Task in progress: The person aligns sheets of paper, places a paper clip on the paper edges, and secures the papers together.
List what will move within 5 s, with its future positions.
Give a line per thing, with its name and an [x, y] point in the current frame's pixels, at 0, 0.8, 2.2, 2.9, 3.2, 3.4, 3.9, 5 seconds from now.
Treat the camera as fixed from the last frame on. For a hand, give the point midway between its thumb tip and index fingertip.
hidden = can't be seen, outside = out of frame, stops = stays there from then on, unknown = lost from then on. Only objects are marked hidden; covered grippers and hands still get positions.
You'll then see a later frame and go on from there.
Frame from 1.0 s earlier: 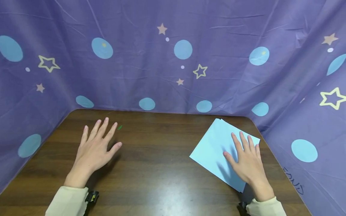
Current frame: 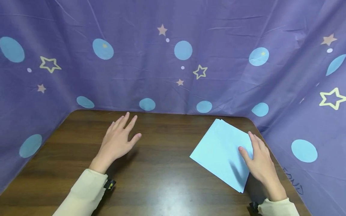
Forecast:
left hand: [134, 125] [155, 123] [182, 132] [191, 137] [192, 138] [193, 139] [195, 141] [199, 144]
right hand: [241, 139] [252, 139] [254, 145] [256, 146] [256, 145] [255, 145] [254, 146] [248, 149]

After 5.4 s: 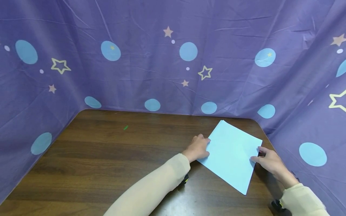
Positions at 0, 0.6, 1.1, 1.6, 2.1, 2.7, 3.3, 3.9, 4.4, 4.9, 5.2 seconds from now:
stack of light blue paper sheets: [228, 154] [227, 153] [226, 153] [225, 152] [224, 151] [223, 150] [223, 149] [221, 149] [217, 148] [215, 148] [213, 147]
left hand: [205, 146] [205, 148] [205, 149] [204, 149] [203, 150] [202, 152] [203, 152] [200, 152] [198, 152] [195, 152] [194, 151]
right hand: [252, 152] [249, 151] [246, 151] [244, 150] [242, 147] [238, 145] [237, 144] [234, 143] [231, 142] [228, 141] [226, 141]

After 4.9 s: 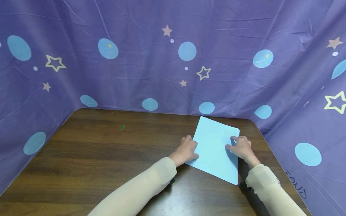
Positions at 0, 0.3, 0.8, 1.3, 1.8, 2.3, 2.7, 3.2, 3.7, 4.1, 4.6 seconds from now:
stack of light blue paper sheets: [212, 148] [211, 147] [208, 147] [205, 147] [202, 147] [199, 146] [196, 145] [193, 145] [190, 145] [188, 145] [184, 145]
left hand: [193, 152] [192, 151] [189, 150] [186, 150] [183, 150] [180, 150] [177, 150] [174, 150] [171, 150] [169, 150] [165, 151]
right hand: [226, 142] [224, 141] [221, 141] [218, 140] [214, 140] [211, 139] [209, 138] [206, 138] [203, 138] [201, 138] [197, 137]

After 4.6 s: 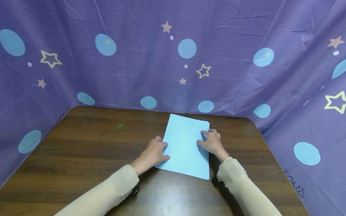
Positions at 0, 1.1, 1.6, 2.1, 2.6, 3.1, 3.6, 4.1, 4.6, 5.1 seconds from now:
stack of light blue paper sheets: [183, 144] [176, 143] [173, 143] [171, 143] stops
left hand: [164, 150] [156, 152] [153, 152] [152, 153] [150, 154] [150, 154] [149, 155] [149, 152] [150, 141] [149, 136]
right hand: [196, 136] [188, 136] [185, 135] [183, 134] [181, 134] [181, 134] [180, 134] [183, 133] [187, 132] [190, 133]

